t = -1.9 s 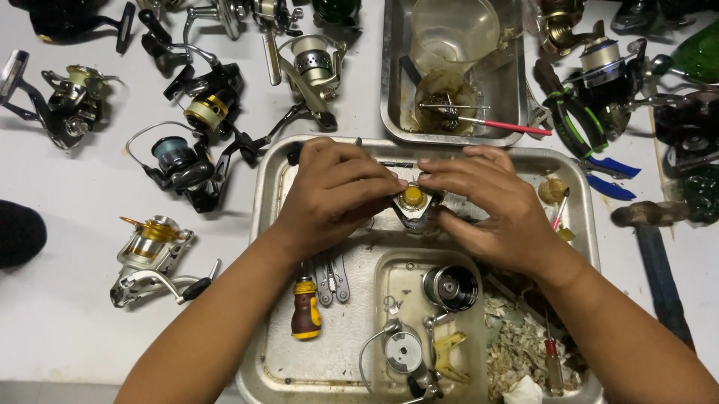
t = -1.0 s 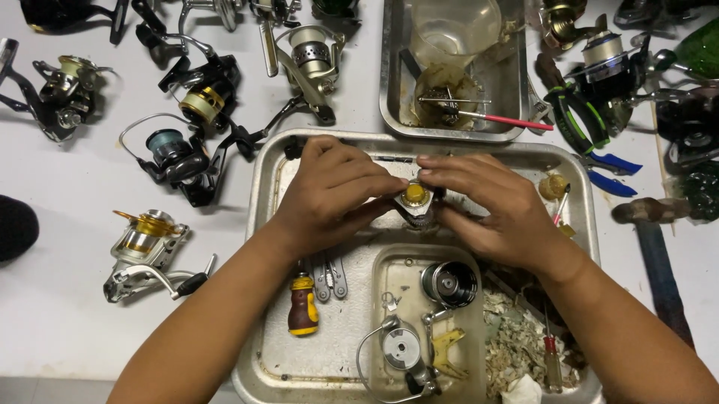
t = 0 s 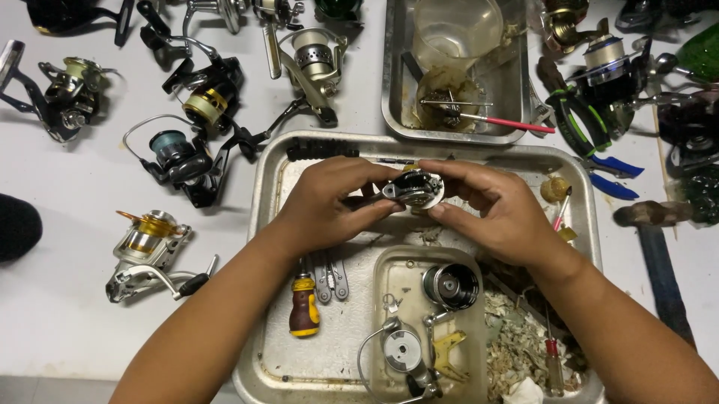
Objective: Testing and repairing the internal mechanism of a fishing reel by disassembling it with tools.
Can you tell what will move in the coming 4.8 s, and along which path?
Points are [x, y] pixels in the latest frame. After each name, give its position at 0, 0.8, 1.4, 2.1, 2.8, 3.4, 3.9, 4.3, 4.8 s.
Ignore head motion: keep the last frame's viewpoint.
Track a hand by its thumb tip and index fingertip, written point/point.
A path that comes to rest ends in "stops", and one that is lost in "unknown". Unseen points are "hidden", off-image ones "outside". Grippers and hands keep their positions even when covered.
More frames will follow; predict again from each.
silver fishing reel body with brass gear: [415, 189] [416, 184] [415, 184] [415, 186] [415, 184] [416, 185] [417, 187] [419, 193] [421, 203]
left hand: [396, 209]/[399, 174] [400, 202]/[401, 173] [399, 200]/[401, 172] [398, 200]/[402, 170] [397, 199]/[402, 171] [397, 198]/[401, 170] [397, 196]/[402, 172] [399, 199]/[402, 183] [401, 197]/[403, 189]
right hand: [434, 211]/[424, 162] [430, 208]/[426, 161] [429, 210]/[426, 164] [421, 211]/[422, 161] [427, 211]/[427, 163] [428, 211]/[428, 162] [429, 205]/[428, 160] [435, 202]/[429, 169] [432, 209]/[430, 180]

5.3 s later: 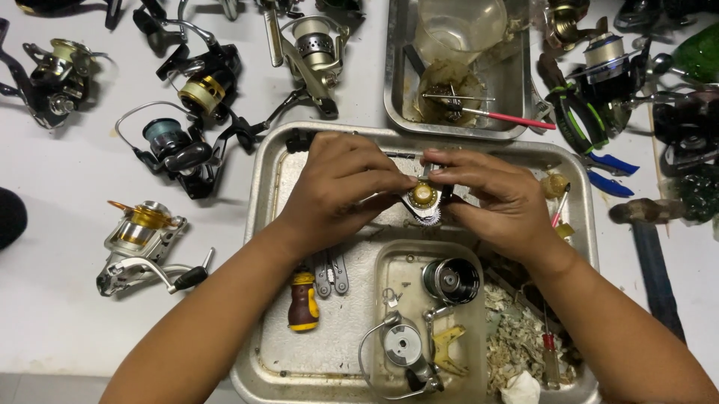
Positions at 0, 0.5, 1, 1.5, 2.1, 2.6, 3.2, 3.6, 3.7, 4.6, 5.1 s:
silver fishing reel body with brass gear: [424, 201] [422, 198] [422, 198] [421, 198] [421, 197] [420, 188] [420, 176] [424, 182] [431, 186] [424, 200] [424, 200]
left hand: [405, 191]/[408, 185] [403, 191]/[407, 184] [403, 191]/[407, 184] [403, 192]/[407, 184] [402, 193]/[407, 183] [404, 203]/[409, 174] [410, 212]/[399, 178] [418, 221]/[399, 190] stops
right hand: [432, 203]/[433, 176] [432, 200]/[430, 174] [432, 202]/[431, 173] [431, 202]/[428, 174] [428, 201]/[426, 173] [432, 200]/[429, 158] [438, 194]/[429, 144] [439, 196]/[428, 145] [446, 193]/[429, 146] [432, 210]/[420, 168] [433, 210]/[421, 170]

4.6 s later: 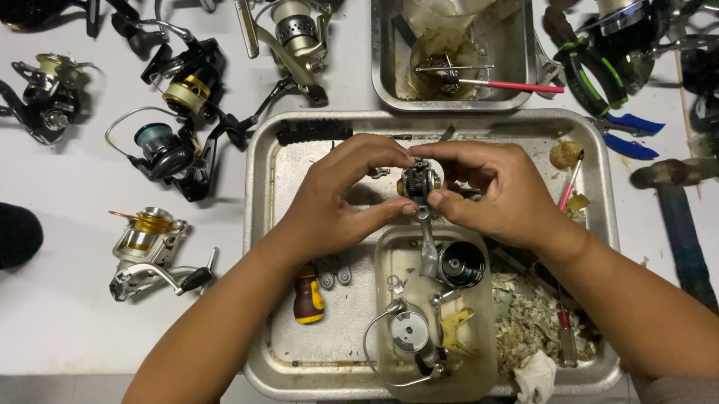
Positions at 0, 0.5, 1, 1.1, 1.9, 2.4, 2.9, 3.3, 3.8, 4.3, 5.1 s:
silver fishing reel body with brass gear: [420, 184] [420, 184] [419, 181] [418, 179] [419, 173] [425, 164] [432, 172] [386, 179] [322, 148] [329, 157] [328, 149]
long screwdriver with red and clear handle: [563, 314] [563, 314] [563, 314] [563, 314] [563, 314] [563, 314] [563, 314] [563, 314] [563, 314] [563, 314] [586, 297]
left hand: [415, 210]/[410, 165] [414, 211]/[411, 166] [411, 210]/[411, 157] [410, 207]/[410, 154] [398, 192]/[403, 149] [393, 190]/[390, 124] [374, 123]/[425, 116] [345, 108]/[431, 119] [280, 88]/[349, 107] [302, 107]/[350, 117] [287, 104]/[337, 110]
right hand: [429, 194]/[415, 150] [432, 194]/[417, 151] [432, 185]/[413, 151] [429, 185]/[413, 149] [424, 193]/[427, 140] [427, 199]/[431, 118] [443, 214]/[408, 120] [399, 206]/[334, 128] [516, 167]/[517, 132] [532, 276]/[527, 258] [600, 324]/[588, 263]

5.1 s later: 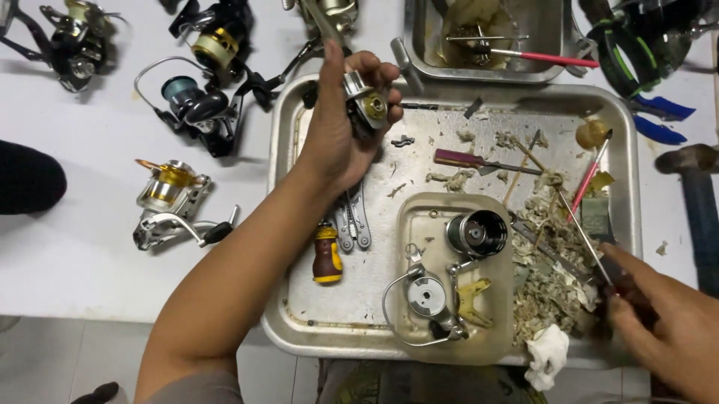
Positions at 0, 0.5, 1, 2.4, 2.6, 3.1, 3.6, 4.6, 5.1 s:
silver fishing reel body with brass gear: [366, 104] [366, 100] [362, 116] [381, 94] [380, 94] [382, 94] [369, 104] [379, 119] [401, 117]
long screwdriver with red and clear handle: [606, 277] [602, 240] [598, 199] [543, 134] [541, 133] [539, 129] [529, 144] [488, 175] [477, 188]
left hand: [332, 50]/[377, 65] [379, 73]/[383, 55] [357, 66]/[380, 85] [374, 74]/[402, 49] [367, 80]/[397, 48] [370, 77]/[399, 47] [351, 77]/[391, 75] [377, 85]/[397, 101] [424, 116]/[428, 123]

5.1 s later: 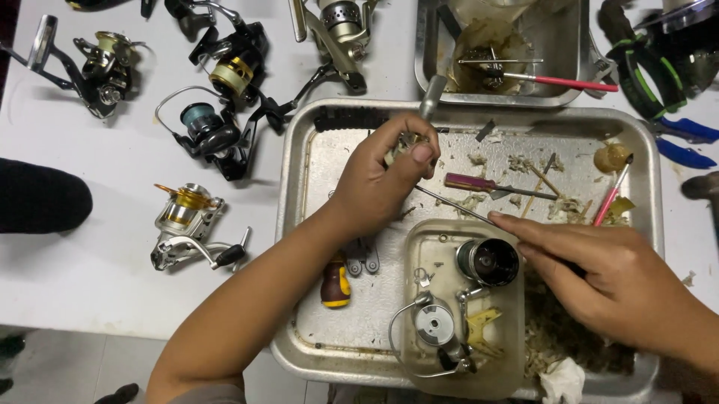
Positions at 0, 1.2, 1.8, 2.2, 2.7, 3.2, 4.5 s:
silver fishing reel body with brass gear: [406, 149] [402, 154] [394, 141] [394, 131] [388, 127] [406, 147] [412, 204]
long screwdriver with red and clear handle: [485, 220] [480, 218] [492, 207] [498, 190] [515, 181] [524, 199] [508, 246]
left hand: [428, 151]/[434, 155] [444, 162]/[424, 160] [438, 159]/[417, 145] [416, 147]/[415, 133] [415, 142]/[412, 130] [436, 159]/[432, 147] [428, 217]/[433, 201]
right hand: [527, 259]/[495, 217] [522, 257]/[490, 214] [516, 245]/[505, 205] [572, 214]/[519, 184] [552, 183]/[540, 175] [539, 194]/[540, 197] [519, 247]/[526, 244]

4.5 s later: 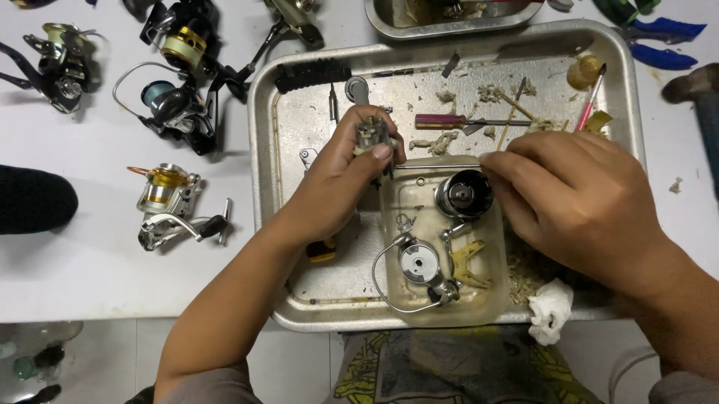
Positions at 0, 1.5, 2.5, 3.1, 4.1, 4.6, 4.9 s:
silver fishing reel body with brass gear: [372, 138] [379, 144] [380, 149] [382, 155] [384, 155] [390, 159] [395, 160]
long screwdriver with red and clear handle: [474, 167] [466, 174] [461, 172] [463, 178] [470, 181] [482, 181] [497, 181]
left hand: [387, 146]/[395, 133] [394, 155]/[400, 146] [394, 159]/[402, 153] [400, 168]/[406, 160] [407, 172]/[406, 158] [413, 177]/[413, 163] [413, 178]/[417, 165]
right hand: [486, 166]/[491, 161] [476, 175]/[480, 167] [482, 183]/[473, 171] [509, 195]/[478, 170] [522, 202]/[479, 176] [519, 183]/[489, 166] [514, 190]/[512, 181]

